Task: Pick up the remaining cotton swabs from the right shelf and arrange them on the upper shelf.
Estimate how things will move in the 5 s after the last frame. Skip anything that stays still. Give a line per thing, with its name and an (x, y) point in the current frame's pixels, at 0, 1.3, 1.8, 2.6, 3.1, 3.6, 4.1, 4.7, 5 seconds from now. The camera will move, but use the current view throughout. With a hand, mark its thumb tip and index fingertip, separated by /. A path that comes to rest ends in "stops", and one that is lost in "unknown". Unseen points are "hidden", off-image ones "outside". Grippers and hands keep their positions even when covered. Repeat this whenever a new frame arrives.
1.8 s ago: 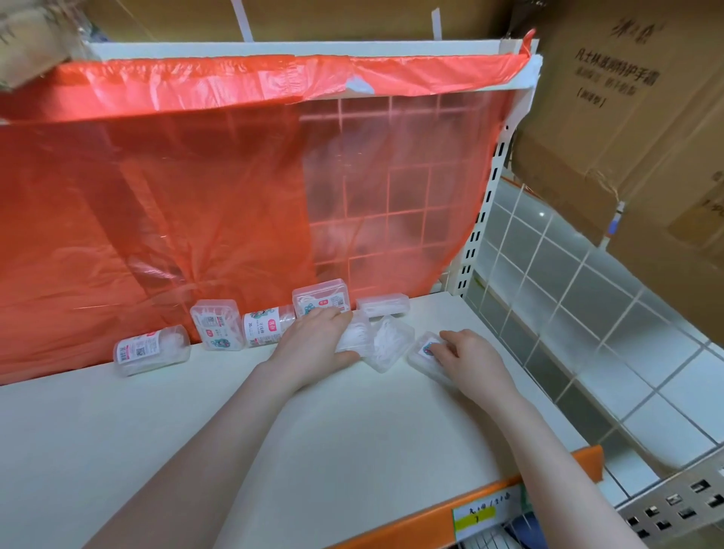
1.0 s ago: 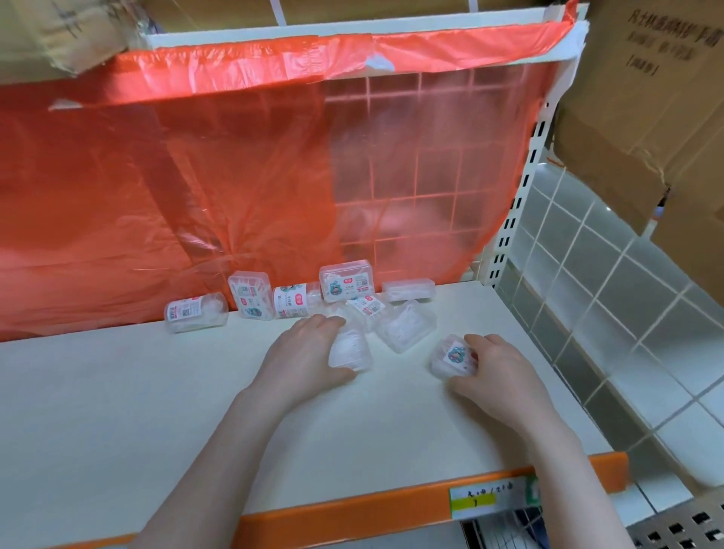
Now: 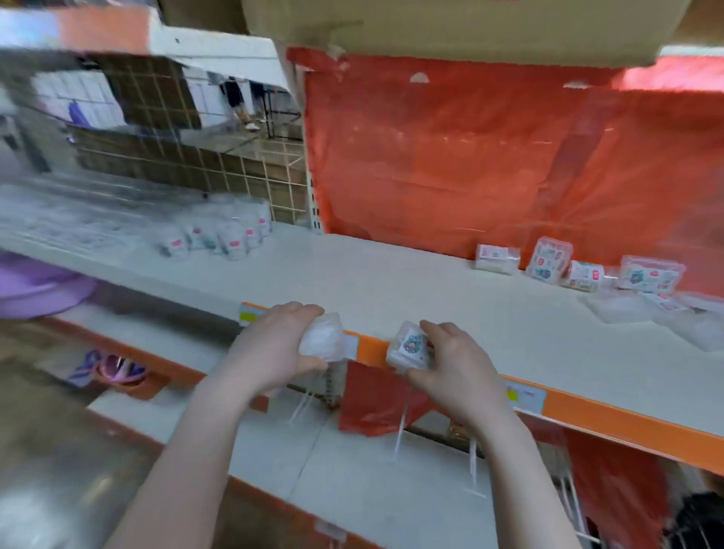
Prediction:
clear rectangular swab box: (324, 337) (15, 226) outside (4, 191) (14, 192) (58, 207) (77, 226) (57, 215) (71, 216)
clear rectangular swab box: (411, 348) (84, 216) (66, 209) stops
left hand: (332, 359)/(328, 307) (27, 244)/(19, 209) (6, 215)/(10, 184) (25, 211)/(40, 185) (37, 211)/(53, 183) (83, 229)/(107, 200) (95, 252)/(124, 223) (87, 221)/(108, 218) (98, 219)/(121, 207)
right hand: (405, 363)/(417, 325) (89, 230)/(99, 211) (72, 222)/(84, 207) (73, 229)/(82, 208) (89, 235)/(93, 215) (134, 278)/(133, 263) (118, 256)/(133, 263) stops

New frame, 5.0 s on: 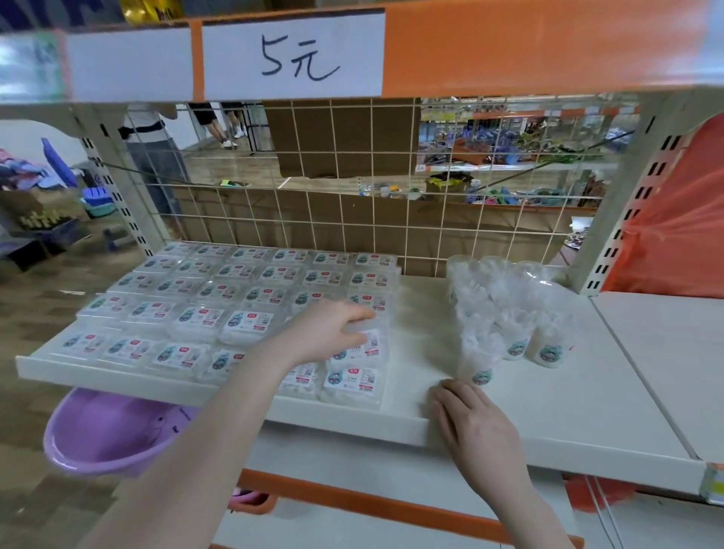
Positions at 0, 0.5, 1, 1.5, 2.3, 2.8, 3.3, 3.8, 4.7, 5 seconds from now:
left hand: (366, 333)/(377, 305) (361, 351)/(375, 316) (359, 351)/(374, 315) (354, 351)/(371, 318) (599, 444)/(599, 374) outside outside outside outside outside
right hand: (438, 400)/(437, 399) (438, 397)/(436, 399) (430, 402)/(441, 408) (432, 415)/(440, 415) outside unknown

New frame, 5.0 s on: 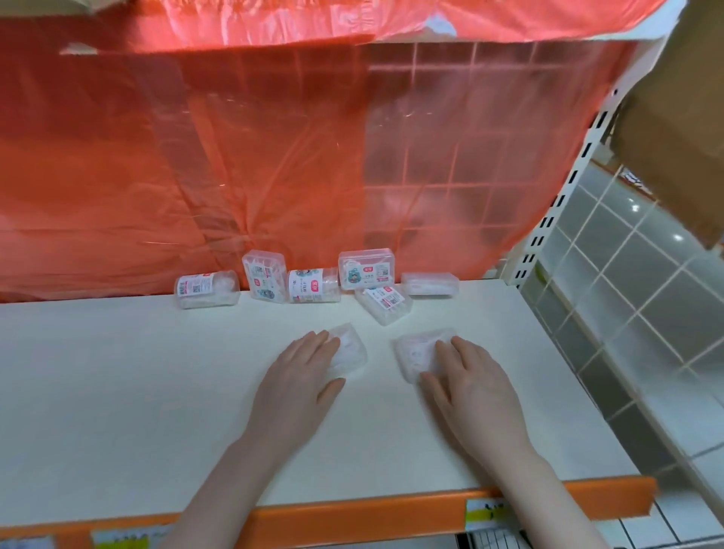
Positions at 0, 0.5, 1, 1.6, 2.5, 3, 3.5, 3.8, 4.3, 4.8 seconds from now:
clear rectangular swab box: (345, 350) (347, 347) (265, 380) outside outside outside outside outside outside outside
clear rectangular swab box: (423, 354) (419, 355) (364, 371) outside outside outside outside outside outside outside
left hand: (337, 379)/(335, 339) (359, 361)/(345, 309) (279, 396)/(265, 336) outside outside outside outside outside outside outside
right hand: (431, 382)/(444, 362) (423, 369)/(420, 322) (367, 383)/(368, 343) outside outside outside outside outside outside outside

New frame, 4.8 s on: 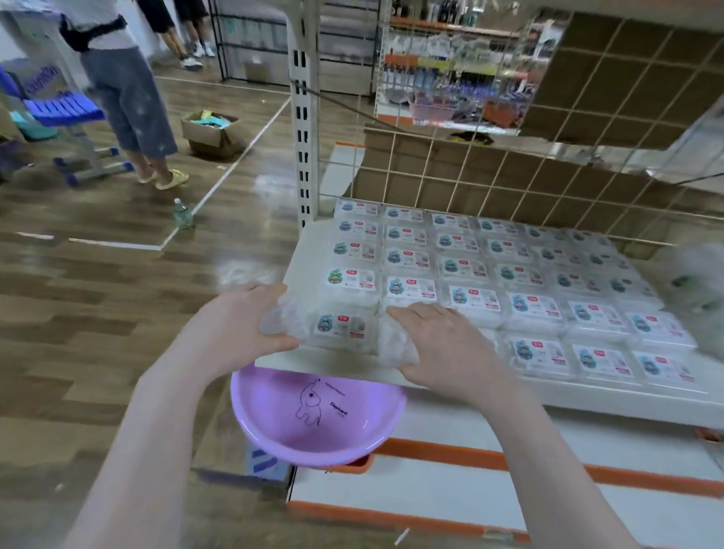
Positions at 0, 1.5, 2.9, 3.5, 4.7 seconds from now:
clear rectangular swab box: (287, 317) (288, 322) (293, 328) (441, 301) (465, 273)
clear rectangular swab box: (397, 336) (390, 332) (353, 323) stops
left hand: (300, 337)/(288, 277) (305, 340)/(293, 280) (309, 356)/(302, 284) (457, 326)/(440, 262) (471, 275)/(471, 255)
right hand: (399, 355)/(383, 301) (397, 357)/(409, 299) (439, 330)/(451, 299) (545, 298)/(542, 276) (543, 306)/(546, 290)

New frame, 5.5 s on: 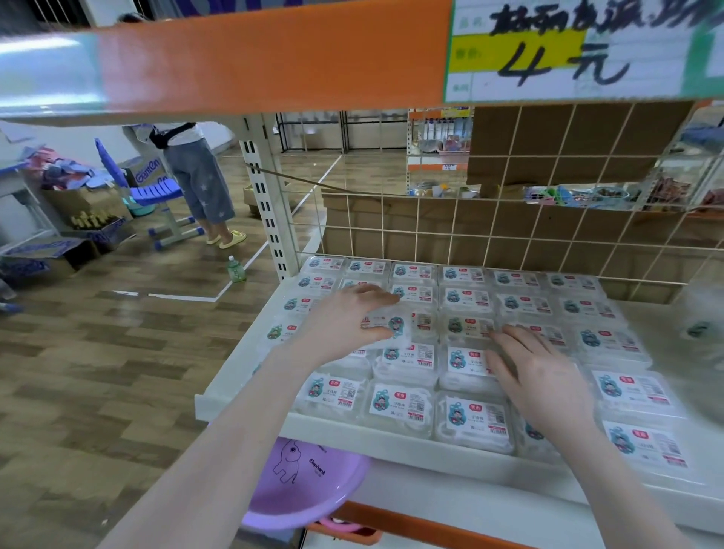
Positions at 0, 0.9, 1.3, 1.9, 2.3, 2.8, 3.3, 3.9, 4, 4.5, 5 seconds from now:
clear rectangular swab box: (387, 326) (382, 327) (379, 331) (382, 330) (389, 335) (380, 339) (384, 334) (368, 392) (367, 395) (357, 391) (342, 391)
left hand: (393, 326)/(398, 291) (375, 356)/(392, 295) (345, 346)/(405, 305) (367, 360)/(406, 305) (400, 365)/(377, 313) (359, 356)/(410, 313) (378, 358)/(404, 310) (373, 419)/(375, 352) (373, 420)/(375, 353) (366, 407)/(364, 353) (379, 412)/(379, 352)
right hand: (494, 357)/(498, 341) (496, 361)/(500, 342) (494, 363)/(498, 342) (498, 363)/(499, 341) (498, 361)/(501, 341) (496, 364)/(498, 340) (497, 363)/(500, 341) (494, 354)/(499, 341) (495, 349)/(499, 341) (492, 353)/(496, 339) (546, 427)/(574, 412)

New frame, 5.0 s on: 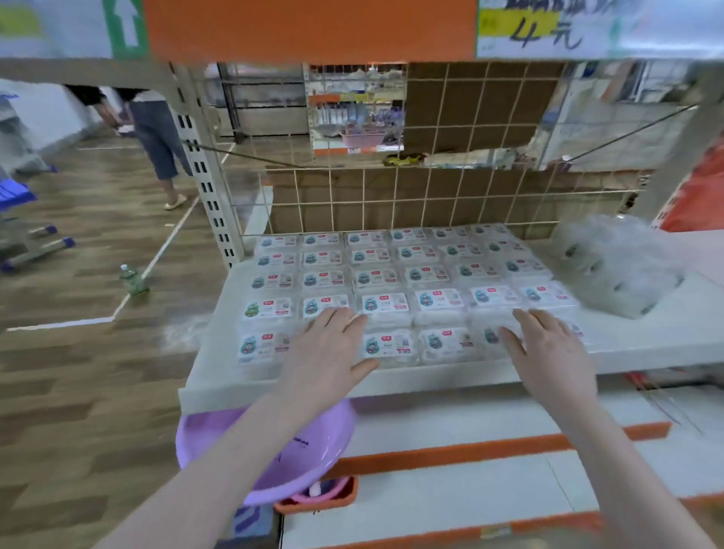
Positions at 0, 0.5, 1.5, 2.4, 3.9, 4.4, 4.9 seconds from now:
left hand: (382, 352)/(369, 305) (604, 400)/(590, 339) outside outside outside outside outside
right hand: (505, 334)/(520, 320) outside outside outside outside outside outside

